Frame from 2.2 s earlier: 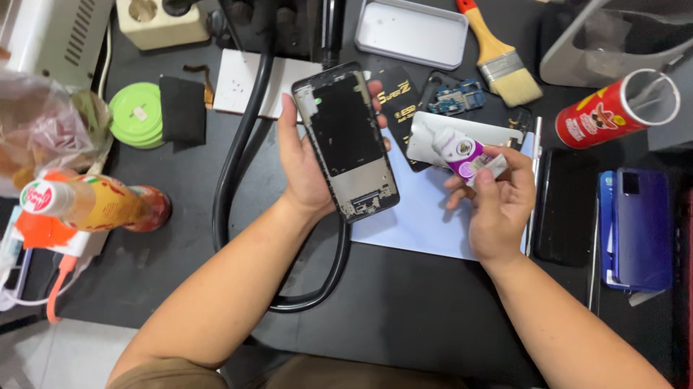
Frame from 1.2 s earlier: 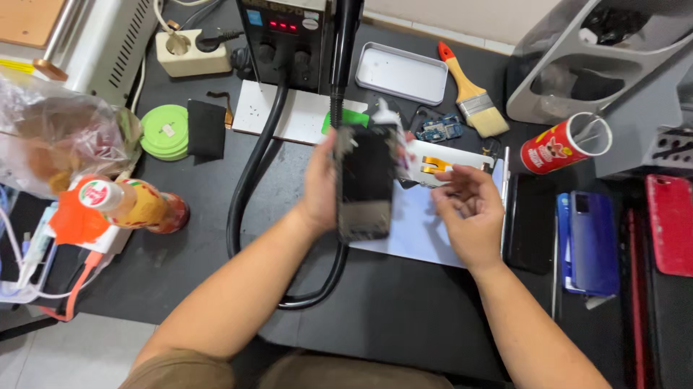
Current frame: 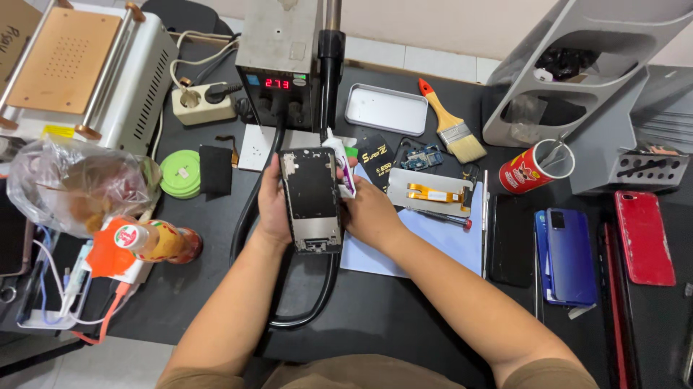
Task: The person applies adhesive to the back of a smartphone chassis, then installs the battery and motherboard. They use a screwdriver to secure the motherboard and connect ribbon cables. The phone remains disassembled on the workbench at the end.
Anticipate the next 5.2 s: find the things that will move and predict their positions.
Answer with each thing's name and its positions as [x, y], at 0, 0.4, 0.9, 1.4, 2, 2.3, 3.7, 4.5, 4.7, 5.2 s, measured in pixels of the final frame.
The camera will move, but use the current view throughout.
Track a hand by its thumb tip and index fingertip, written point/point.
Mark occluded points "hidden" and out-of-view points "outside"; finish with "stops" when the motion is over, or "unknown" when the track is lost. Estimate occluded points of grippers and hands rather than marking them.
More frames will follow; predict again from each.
black smartphone chassis: [312, 201] [323, 209] [375, 238] [382, 242] stops
purple and white glue tube: [341, 166] [354, 176] [403, 200] [413, 206] stops
left hand: [275, 152]/[340, 167] [291, 163]/[353, 173] [364, 198]/[412, 216] [376, 207]/[414, 225] stops
right hand: [342, 211]/[339, 199] [359, 184]/[362, 182] [429, 168]/[431, 159] [431, 175]/[434, 167] [427, 177]/[431, 170] [428, 178]/[431, 170] [429, 177]/[437, 172] stops

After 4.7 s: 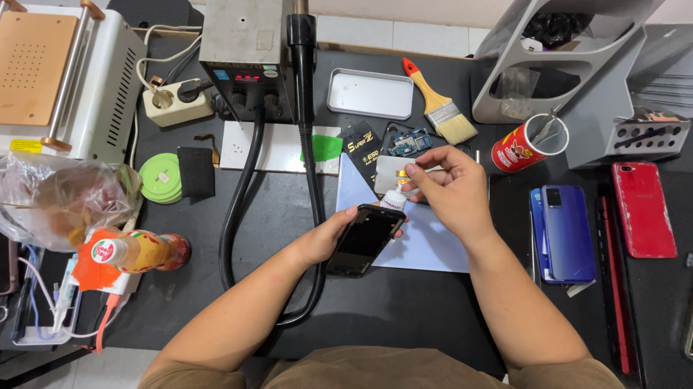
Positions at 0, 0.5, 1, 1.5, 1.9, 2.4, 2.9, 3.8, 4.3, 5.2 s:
black smartphone chassis: [365, 239] [367, 241] [364, 241] [360, 240] [358, 242] [357, 243] [360, 242] [343, 221] [338, 219] [337, 221]
purple and white glue tube: [394, 200] [396, 202] [393, 202] [391, 199] [394, 201] [391, 201] [392, 202] [441, 127] [429, 97] [371, 103]
left hand: [356, 206]/[399, 218] [359, 207]/[401, 220] [357, 206]/[398, 215] [346, 197]/[394, 215] [346, 197]/[397, 219] [343, 196]/[394, 214] [346, 193]/[398, 214] [307, 172]/[369, 180] [304, 173]/[365, 186] [303, 173]/[365, 187]
right hand: [411, 168]/[418, 162] [410, 169]/[419, 162] [396, 188]/[403, 182] [395, 186]/[389, 184] [394, 186]/[394, 188] [401, 190]/[393, 193] [397, 190]/[392, 195] [440, 107]/[446, 95] [419, 104]/[432, 86] [363, 103]/[358, 91]

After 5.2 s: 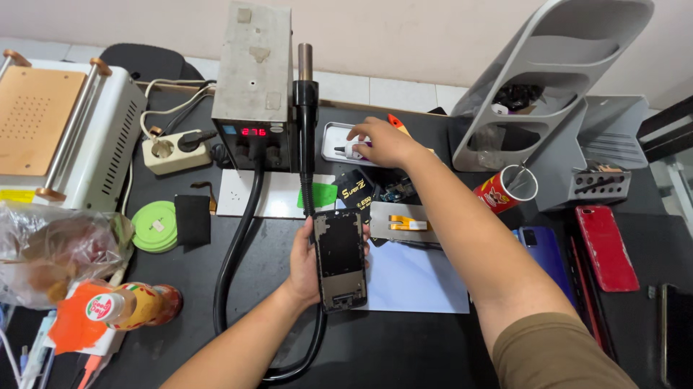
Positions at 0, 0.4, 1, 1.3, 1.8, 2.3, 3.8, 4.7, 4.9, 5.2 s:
blue phone motherboard: [396, 191] [396, 191] [396, 191] [396, 191] [396, 191] [403, 193] [400, 234] stops
black phone back housing: [384, 188] [384, 188] [384, 188] [384, 188] [384, 188] [384, 188] [397, 187] [407, 192] [408, 191] [414, 200]
left hand: [308, 215]/[366, 227] [307, 215]/[364, 226] [310, 212]/[365, 223] [310, 210]/[366, 220] [305, 210]/[358, 214] stops
right hand: [356, 151]/[350, 140] [361, 156]/[358, 146] [351, 157]/[351, 112] [414, 208]/[427, 177] [422, 258]/[418, 203] [411, 203]/[403, 185] [428, 195]/[402, 186] [418, 202]/[414, 184] [417, 195]/[418, 178] [413, 252]/[421, 235]

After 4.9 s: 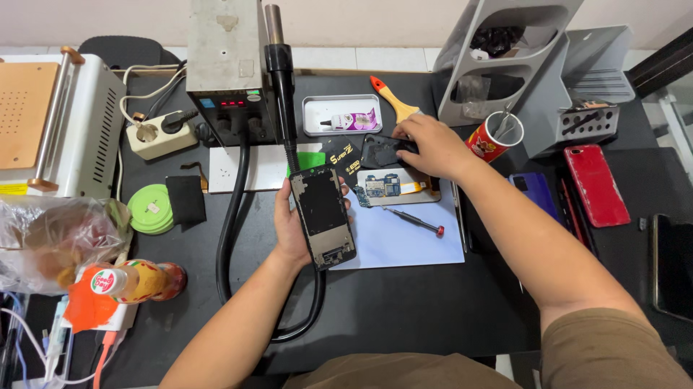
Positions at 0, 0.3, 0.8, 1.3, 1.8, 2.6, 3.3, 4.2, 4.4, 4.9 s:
phone screen with orange ribbon cable: [404, 187] [404, 187] [404, 188] [399, 186] [400, 181] [437, 158] [428, 159] [391, 205] stops
black phone back housing: [390, 152] [399, 165] stops
left hand: [285, 178]/[341, 179] [281, 179]/[338, 178] [280, 180]/[335, 175] [278, 179]/[333, 176] [277, 179]/[332, 176] [285, 180]/[337, 170] [290, 184]/[341, 173] [276, 200]/[311, 172] [278, 204]/[312, 174] [283, 204]/[313, 178]
right hand: [399, 156]/[399, 138] [399, 211]/[405, 194] [425, 215]/[426, 181] [424, 206]/[407, 164] [419, 205]/[410, 165] [472, 165]/[429, 154] [428, 192]/[444, 156] [380, 239]/[393, 198] stops

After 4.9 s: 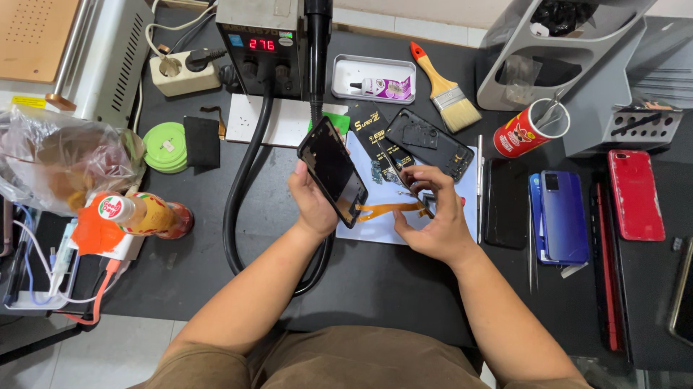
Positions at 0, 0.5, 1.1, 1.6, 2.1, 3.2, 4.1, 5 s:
black smartphone chassis: [332, 172] [334, 173] [338, 175] [337, 176] [336, 175] [335, 175] [369, 178] [373, 180]
phone screen with orange ribbon cable: [407, 183] [409, 180] [410, 180] [413, 176] [411, 180] [406, 182] [428, 167] [395, 174]
left hand: [297, 162]/[333, 139] [298, 161]/[337, 138] [306, 165]/[343, 144] [302, 163]/[338, 143] [299, 160]/[337, 140] [298, 160]/[336, 143] [352, 172]/[355, 139] [358, 173]/[362, 140]
right hand: [394, 213]/[417, 175] [395, 211]/[420, 173] [393, 207]/[419, 172] [395, 203]/[421, 169] [394, 208]/[419, 172] [392, 215]/[414, 179] [431, 196]/[425, 163] [395, 211]/[398, 173]

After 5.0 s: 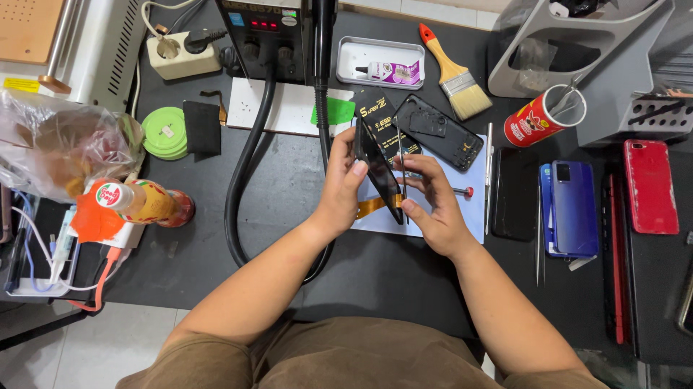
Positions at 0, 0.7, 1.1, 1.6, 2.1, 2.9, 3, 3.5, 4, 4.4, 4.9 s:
black smartphone chassis: [378, 171] [382, 174] [383, 174] [384, 174] [385, 170] [407, 177] [413, 173] [392, 164] [385, 138] [387, 139] [381, 133]
phone screen with orange ribbon cable: [402, 164] [389, 172] [389, 173] [390, 174] [389, 170] hidden hidden hidden hidden hidden hidden
left hand: [363, 164]/[367, 128] [376, 177]/[374, 134] [379, 184]/[374, 135] [379, 185]/[377, 134] [378, 183]/[381, 136] [378, 165]/[387, 133] [373, 155]/[387, 136] [371, 149]/[374, 138] [376, 150]/[380, 146] [379, 159]/[388, 152] [375, 156]/[386, 150]
right hand: [401, 203]/[405, 164] [391, 211]/[396, 172] [390, 211]/[396, 169] [391, 214]/[394, 173] [392, 212]/[392, 170] [430, 191]/[400, 163] [442, 172]/[403, 160] [417, 179]/[402, 166] [414, 182]/[399, 172] [413, 185]/[398, 175] [418, 178]/[413, 175]

